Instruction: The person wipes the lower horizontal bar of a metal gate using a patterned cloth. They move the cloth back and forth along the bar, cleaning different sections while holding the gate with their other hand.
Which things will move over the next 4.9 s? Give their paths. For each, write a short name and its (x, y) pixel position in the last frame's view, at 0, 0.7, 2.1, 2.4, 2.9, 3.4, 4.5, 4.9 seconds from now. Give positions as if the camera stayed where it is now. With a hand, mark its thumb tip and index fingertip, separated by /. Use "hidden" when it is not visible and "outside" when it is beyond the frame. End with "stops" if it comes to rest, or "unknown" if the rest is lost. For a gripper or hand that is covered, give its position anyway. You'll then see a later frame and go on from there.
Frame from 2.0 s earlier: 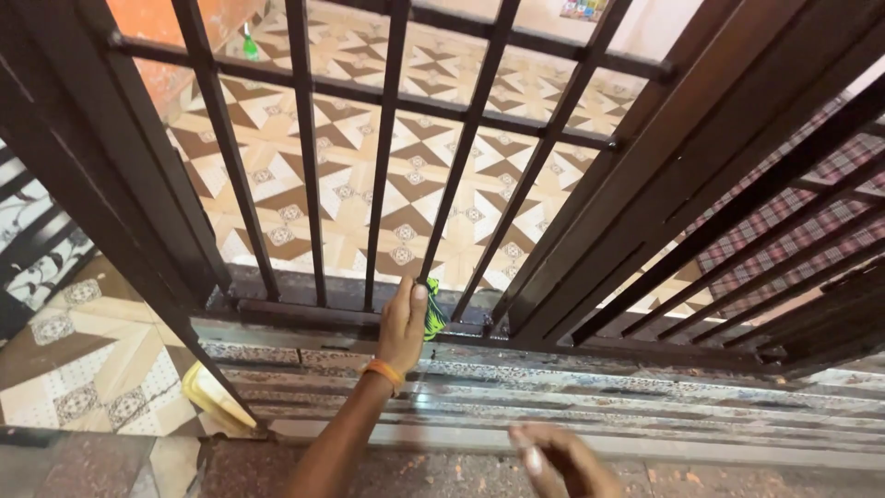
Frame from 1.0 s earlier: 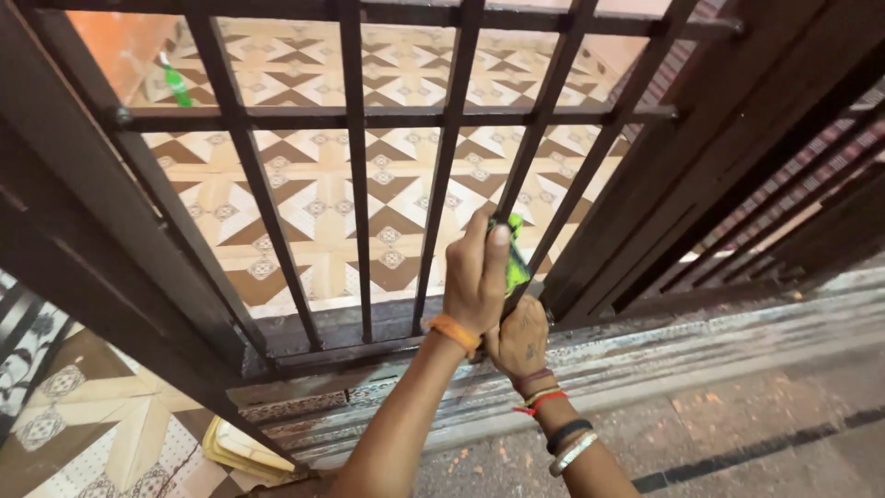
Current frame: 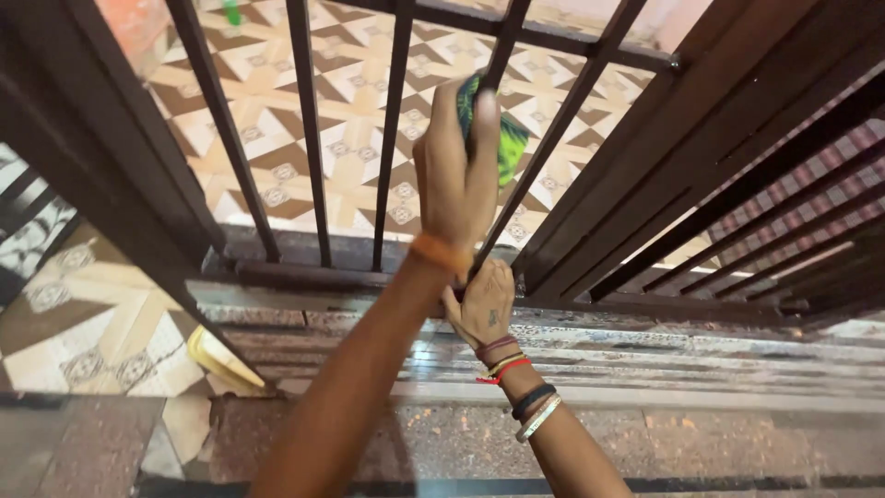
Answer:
green and black patterned cloth: (492, 130) (465, 178) (439, 241) (436, 243) (422, 259) (309, 159) (386, 241) (409, 132)
left hand: (489, 101)/(486, 105) (474, 161)/(460, 165) (450, 229)/(432, 229) (450, 234)/(431, 233) (428, 272)/(419, 238) (361, 163)/(277, 136) (381, 262)/(363, 226) (391, 136)/(381, 109)
right hand: (445, 284)/(476, 260) (466, 301)/(481, 258) (457, 288)/(471, 253) (458, 288)/(471, 251) (451, 300)/(473, 252) stops

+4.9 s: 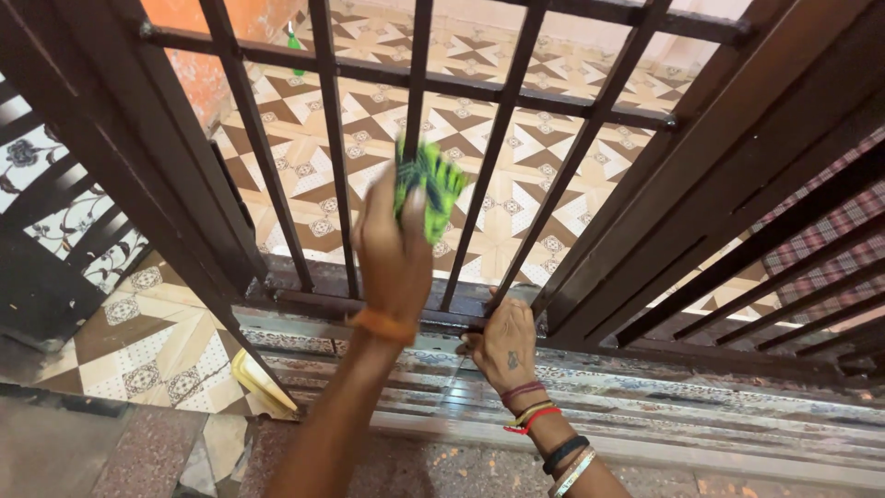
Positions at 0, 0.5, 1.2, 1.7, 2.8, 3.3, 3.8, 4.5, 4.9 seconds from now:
green and black patterned cloth: (429, 187) (424, 242) (368, 281) (366, 227) (285, 145) (314, 249) (316, 218) (366, 282) (360, 155)
left hand: (412, 191)/(407, 165) (408, 239)/(410, 235) (350, 276)/(358, 265) (365, 225)/(357, 232) (284, 141)/(279, 148) (317, 246)/(309, 256) (322, 222)/(308, 201) (374, 278)/(360, 275) (370, 155)/(322, 125)

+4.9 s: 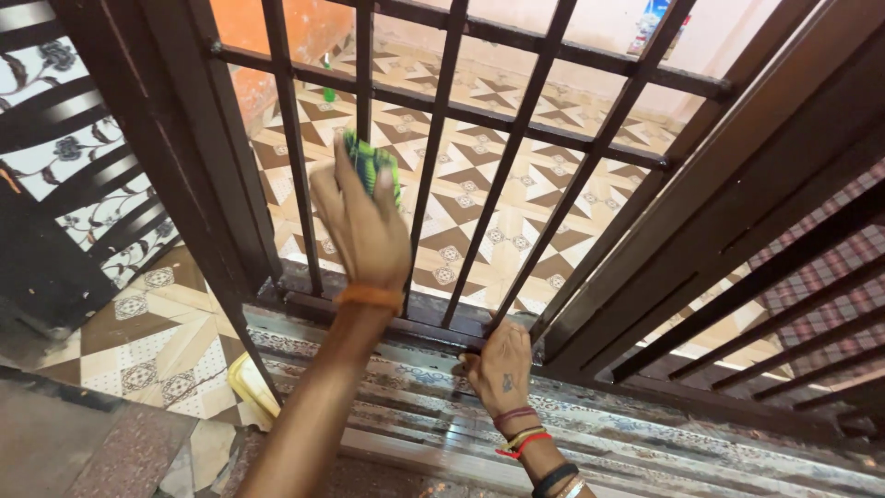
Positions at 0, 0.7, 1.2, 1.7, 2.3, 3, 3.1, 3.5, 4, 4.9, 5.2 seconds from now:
green and black patterned cloth: (373, 169) (369, 293) (377, 165) (371, 271) (374, 177) (369, 291) (373, 280) (382, 199) (370, 306) (416, 286) (415, 317)
left hand: (382, 169)/(342, 140) (377, 295)/(354, 286) (379, 145)/(376, 159) (375, 256)/(367, 263) (375, 165)/(377, 147) (368, 276)/(363, 268) (370, 259)/(372, 257) (374, 178)/(376, 180) (370, 296)/(356, 281) (422, 285)/(410, 290) (423, 318)/(402, 286)
right hand: (465, 353)/(492, 321) (468, 356)/(494, 314) (461, 351)/(489, 312) (457, 347)/(486, 307) (459, 343)/(490, 304) (466, 343)/(486, 306) (467, 342)/(487, 303) (466, 353)/(489, 316) (467, 355)/(491, 314) stops

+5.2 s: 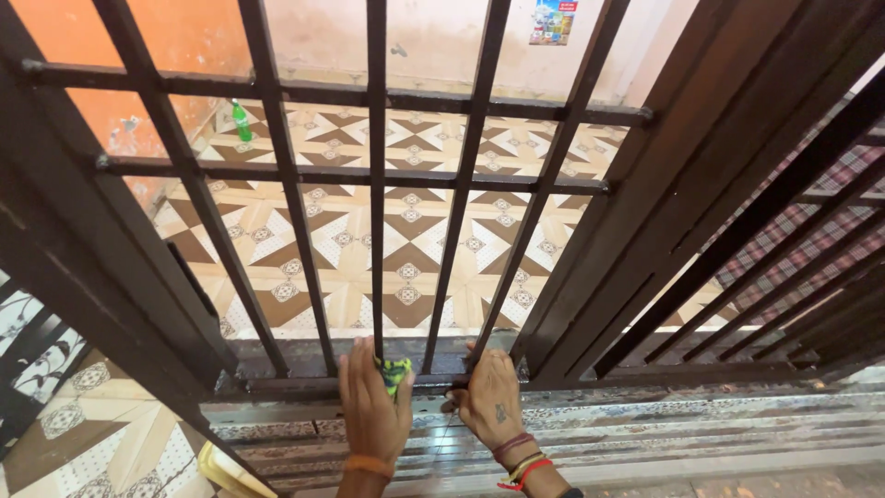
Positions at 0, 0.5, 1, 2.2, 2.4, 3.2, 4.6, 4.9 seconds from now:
green and black patterned cloth: (394, 373) (391, 265) (384, 357) (434, 362) (436, 363) (446, 370) (491, 384) (488, 435)
left hand: (402, 372)/(373, 345) (395, 267)/(383, 244) (394, 352)/(377, 342) (441, 355)/(422, 344) (441, 356)/(426, 346) (445, 347)/(429, 352) (493, 365)/(473, 355) (477, 420)/(479, 418)
right hand: (456, 390)/(470, 344) (454, 389)/(469, 343) (455, 390)/(466, 345) (460, 391)/(471, 346) (461, 393)/(472, 346) (472, 389)/(473, 341) (485, 481)/(490, 456) (516, 475)/(524, 465)

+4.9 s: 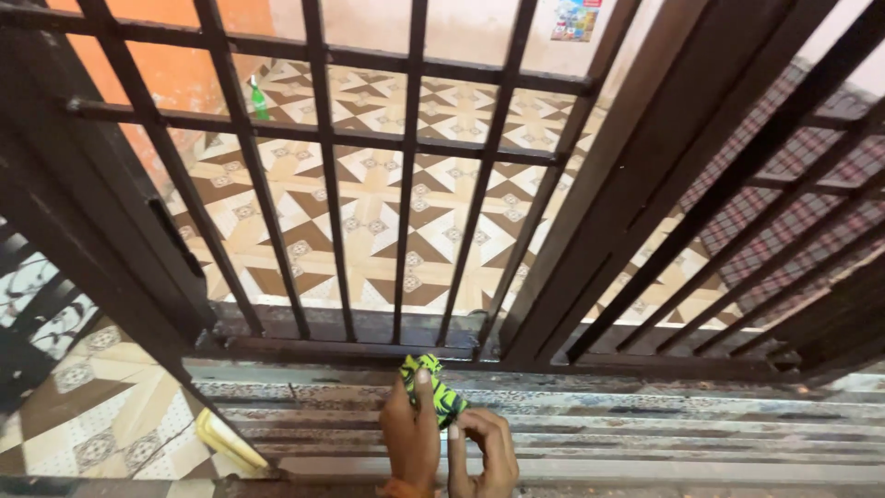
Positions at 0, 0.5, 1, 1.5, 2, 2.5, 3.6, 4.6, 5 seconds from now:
green and black patterned cloth: (433, 390) (431, 375) (450, 270) (429, 288) (429, 309) (437, 263) (439, 298) (441, 235) (427, 309)
left hand: (422, 374)/(429, 375) (407, 380)/(429, 345) (344, 228)/(304, 197) (365, 220)/(364, 236) (361, 219)/(358, 233) (351, 225)/(349, 236) (356, 228)/(351, 236) (354, 231)/(351, 239) (359, 236)/(355, 239)
right hand: (456, 428)/(463, 419) (424, 391)/(438, 365) (452, 278)/(476, 262) (432, 282)/(443, 276) (432, 302)/(438, 293) (441, 253)/(446, 265) (441, 282)/(435, 288) (450, 217)/(444, 229) (432, 300)/(437, 309)

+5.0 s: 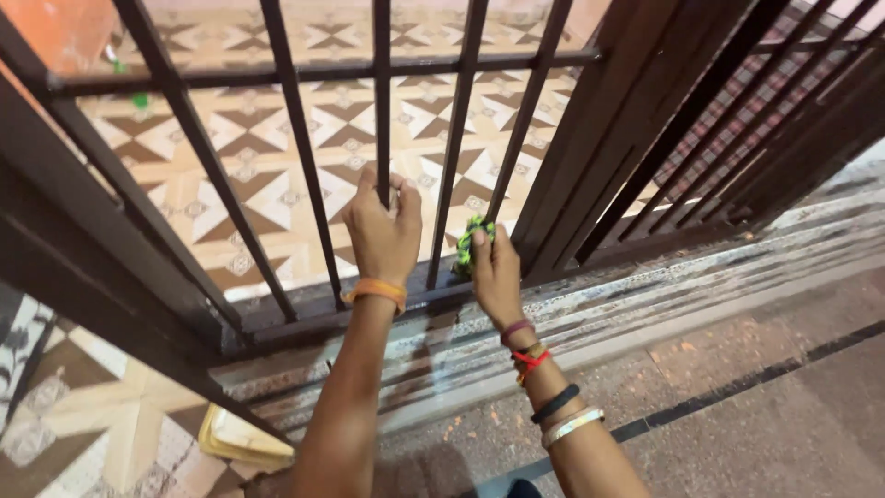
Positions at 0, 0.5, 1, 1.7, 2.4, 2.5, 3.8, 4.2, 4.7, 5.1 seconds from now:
green and black patterned cloth: (473, 243) (474, 269) (478, 250) (492, 178) (495, 162) (486, 193) (471, 267) (507, 148) (477, 258) (511, 145)
right hand: (480, 232)/(479, 242) (472, 266)/(474, 250) (476, 236)/(477, 242) (492, 168)/(493, 174) (497, 154)/(494, 152) (487, 182)/(481, 194) (469, 263)/(470, 260) (506, 137)/(502, 141) (471, 256)/(478, 243) (516, 139)/(506, 145)

